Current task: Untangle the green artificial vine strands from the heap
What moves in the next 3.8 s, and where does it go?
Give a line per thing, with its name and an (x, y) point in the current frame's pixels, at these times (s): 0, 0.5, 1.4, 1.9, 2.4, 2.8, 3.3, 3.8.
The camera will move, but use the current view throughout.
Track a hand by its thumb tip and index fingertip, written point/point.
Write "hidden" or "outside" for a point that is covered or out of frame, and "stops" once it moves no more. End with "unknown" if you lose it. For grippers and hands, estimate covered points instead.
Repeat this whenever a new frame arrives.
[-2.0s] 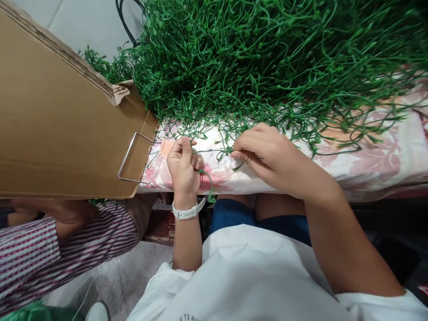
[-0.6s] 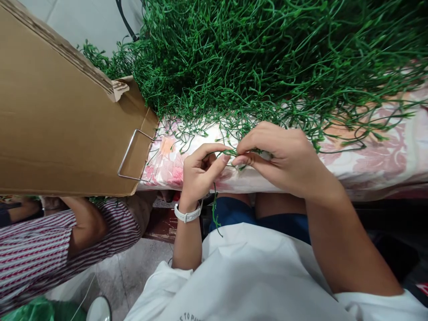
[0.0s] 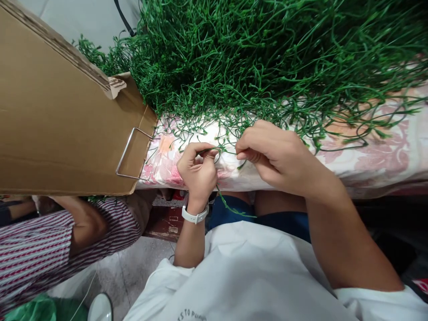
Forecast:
green artificial vine strand: (223, 198) (209, 182) (211, 177) (219, 182) (207, 185) (205, 166) (198, 164) (192, 158)
green artificial vine sprig: (227, 148) (244, 137) (237, 147) (237, 147) (239, 150) (241, 139) (234, 136) hidden
left hand: (212, 146)/(211, 150) (206, 137)/(198, 140) (184, 145)/(200, 123) (206, 147)/(213, 134) (197, 144)/(195, 140) (174, 135)/(177, 128) (163, 144)/(163, 130) (161, 147)/(157, 137)
right hand: (248, 152)/(247, 164) (258, 127)/(261, 123) (231, 156)/(224, 141) (234, 151)/(224, 131) (242, 142)/(245, 150) (250, 134)/(245, 128) (231, 145)/(229, 133) (230, 110)/(227, 106)

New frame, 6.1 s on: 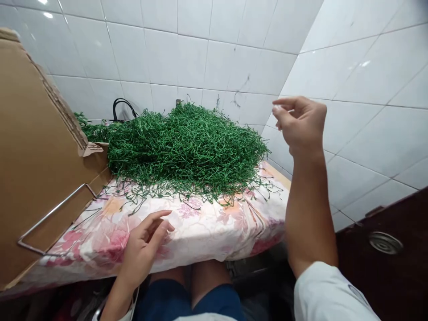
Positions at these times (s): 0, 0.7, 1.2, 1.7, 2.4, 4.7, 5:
green artificial vine strand: hidden hidden hidden (118, 114) (117, 83) hidden hidden
left hand: (167, 219)/(170, 213) (121, 144)/(122, 134) (123, 136)/(127, 131) (126, 107)/(121, 103) (119, 61)/(108, 57) (141, 130)/(136, 126) (129, 100)/(126, 100)
right hand: (271, 107)/(272, 102) (220, 207)/(217, 209) (221, 221)/(217, 221) (198, 232)/(194, 238) (198, 233)/(196, 238) (198, 233)/(194, 237) (196, 233)/(193, 236)

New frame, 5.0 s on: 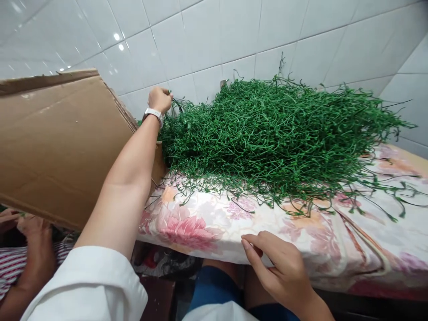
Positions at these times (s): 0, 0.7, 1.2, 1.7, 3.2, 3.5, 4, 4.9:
tangled bunch of green vines: (178, 109) (166, 35) (181, 152) (186, 200) stops
small green vine sprig: hidden hidden hidden (249, 224) (246, 220) (248, 220) (247, 224) (231, 219)
left hand: (174, 97)/(171, 97) outside (206, 104)/(203, 119) (252, 224)/(257, 220) (251, 229)/(246, 232) (253, 229)/(244, 232) (250, 228)/(242, 232) (231, 215)/(237, 213)
right hand: (247, 242)/(242, 245) (249, 245)/(245, 250) (251, 244)/(248, 246) (253, 231)/(251, 228) (277, 157)/(273, 129) (253, 195)/(267, 218) (339, 202)/(347, 230) (235, 224)/(230, 211)

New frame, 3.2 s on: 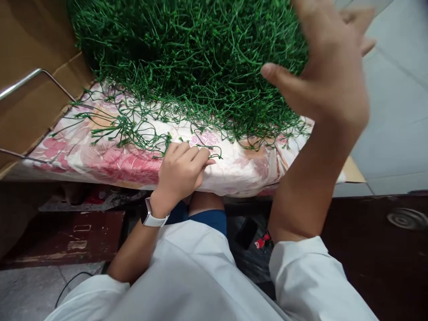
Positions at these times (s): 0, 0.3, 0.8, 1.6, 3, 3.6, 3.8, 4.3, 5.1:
small green vine sprig: (209, 152) (211, 151) (209, 155) (195, 148) (194, 155) (183, 155) (184, 157) (194, 155) (201, 150)
left hand: (213, 159)/(205, 163) (214, 159)/(203, 163) (213, 157)/(201, 163) (196, 143)/(203, 142) (188, 136)/(192, 152) (181, 137)/(185, 155) (185, 137)/(184, 159) (201, 131)/(192, 159) (194, 127)/(189, 150)
right hand: (267, 71)/(283, 13) (233, 113)/(235, 146) (379, 99)/(339, 143) (199, 154)/(195, 140) (303, 69)/(268, 94) (191, 165)/(209, 175) (195, 168)/(212, 176) (229, 141)/(231, 162) (263, 53)/(258, 82)

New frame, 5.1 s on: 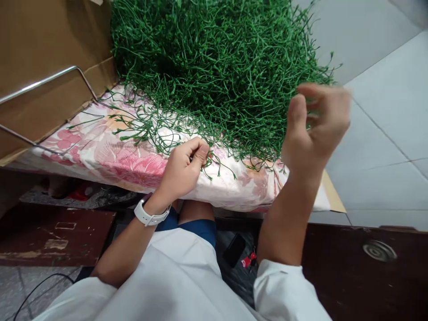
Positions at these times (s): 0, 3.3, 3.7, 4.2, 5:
small green vine sprig: (215, 163) (213, 173) (211, 163) (197, 159) (198, 158)
left hand: (214, 142)/(203, 161) (225, 164)/(226, 172) (223, 164)/(226, 160) (202, 141)/(206, 140) (204, 143)/(204, 128)
right hand: (286, 96)/(275, 114) (218, 174)/(216, 176) (212, 180)/(218, 187) (241, 181)/(228, 188) (198, 164)/(197, 161)

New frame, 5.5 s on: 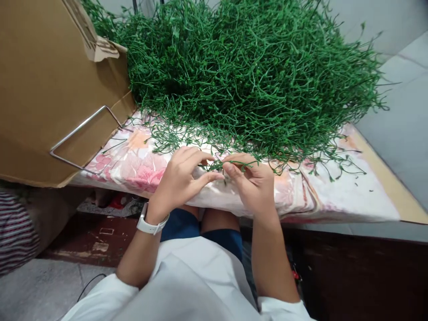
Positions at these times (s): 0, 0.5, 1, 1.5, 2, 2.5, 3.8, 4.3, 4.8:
small green vine sprig: (218, 167) (216, 165) (213, 175) (202, 167) (200, 166) (204, 165) (223, 164) (199, 163) (210, 167)
left hand: (220, 171)/(214, 160) (208, 162)/(207, 169) (197, 163)/(204, 172) (189, 168)/(199, 172) (194, 154)/(189, 169) (195, 153)/(190, 168) (212, 160)/(203, 175) (194, 150)/(192, 167) (200, 156)/(195, 171)
right hand: (224, 167)/(224, 170) (217, 172)/(219, 161) (235, 177)/(233, 187) (330, 186)/(335, 185) (255, 128)/(258, 123) (250, 144)/(250, 132) (241, 152)/(236, 163) (312, 124)/(308, 127) (301, 130)/(289, 128)

